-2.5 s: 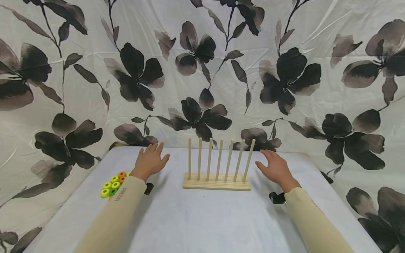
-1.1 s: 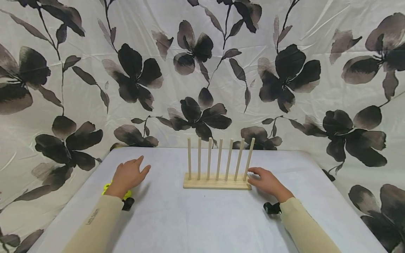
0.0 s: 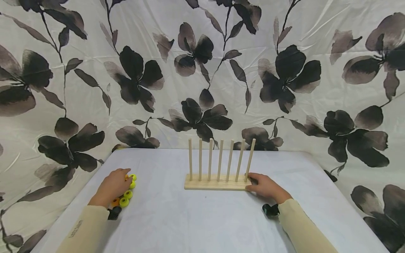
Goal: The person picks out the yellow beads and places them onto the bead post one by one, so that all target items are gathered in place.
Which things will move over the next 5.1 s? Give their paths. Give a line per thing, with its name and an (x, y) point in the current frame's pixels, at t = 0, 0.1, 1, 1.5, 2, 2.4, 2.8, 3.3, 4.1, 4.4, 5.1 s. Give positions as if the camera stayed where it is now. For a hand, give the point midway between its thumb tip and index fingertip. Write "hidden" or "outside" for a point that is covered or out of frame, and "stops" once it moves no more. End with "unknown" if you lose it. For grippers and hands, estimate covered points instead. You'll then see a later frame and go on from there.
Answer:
yellow bead: (128, 194) (128, 194) (128, 194) (129, 193) (131, 191) (138, 185) (144, 180) (157, 172) (169, 161) (173, 155) (190, 146)
left hand: (126, 175) (125, 176) (125, 193) (125, 194) (128, 191) (136, 185) (142, 179) (154, 172) (164, 159) (169, 154) (185, 146)

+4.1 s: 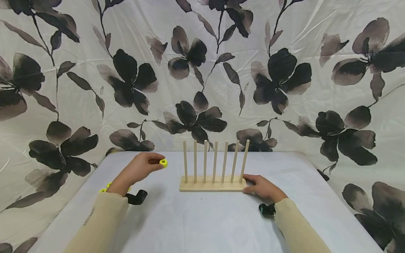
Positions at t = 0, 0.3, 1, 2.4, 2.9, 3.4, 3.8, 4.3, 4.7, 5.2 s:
yellow bead: (163, 163) (168, 158) (184, 148) (214, 138) (222, 135) (233, 136) (239, 136) (245, 136) (247, 138) (249, 141)
left hand: (159, 162) (164, 157) (179, 148) (209, 138) (218, 135) (227, 135) (234, 135) (240, 135) stops

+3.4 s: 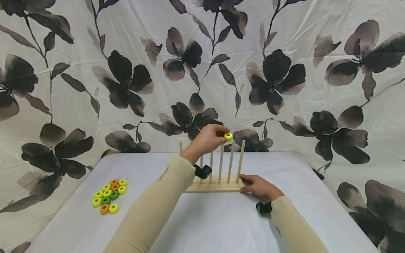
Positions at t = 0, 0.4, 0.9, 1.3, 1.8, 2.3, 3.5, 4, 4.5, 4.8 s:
yellow bead: (228, 136) (235, 137) (241, 136) (243, 138) (245, 142) (237, 181) stops
left hand: (223, 135) (230, 136) (236, 136) (237, 137) (238, 138) (234, 136) (193, 128) (176, 134) (164, 142) (159, 148)

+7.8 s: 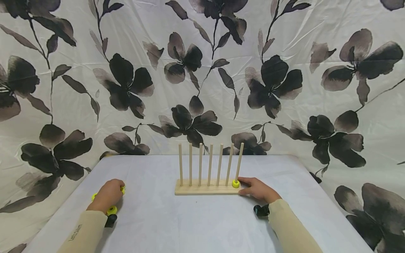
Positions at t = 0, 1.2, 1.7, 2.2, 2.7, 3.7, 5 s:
yellow bead: (123, 190) (127, 189) (134, 187) (145, 184) (155, 184) (177, 181) (206, 163)
left hand: (118, 189) (124, 188) (131, 186) (143, 184) (153, 183) (173, 179) (203, 162)

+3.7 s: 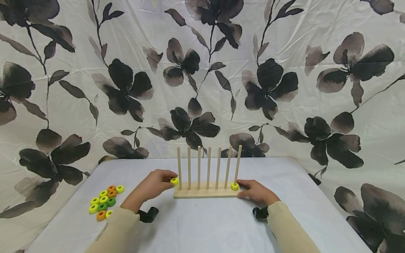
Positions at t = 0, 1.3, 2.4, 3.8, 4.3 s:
yellow bead: (175, 181) (203, 164) (222, 148) (239, 142) (241, 143)
left hand: (171, 180) (200, 163) (218, 147) (233, 141) (236, 142)

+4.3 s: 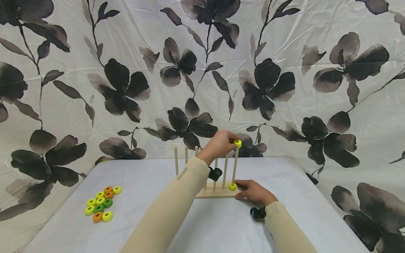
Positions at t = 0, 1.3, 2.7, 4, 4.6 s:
yellow bead: (237, 143) (231, 182) stops
left hand: (232, 143) (229, 141) (190, 140) (152, 156) (136, 167)

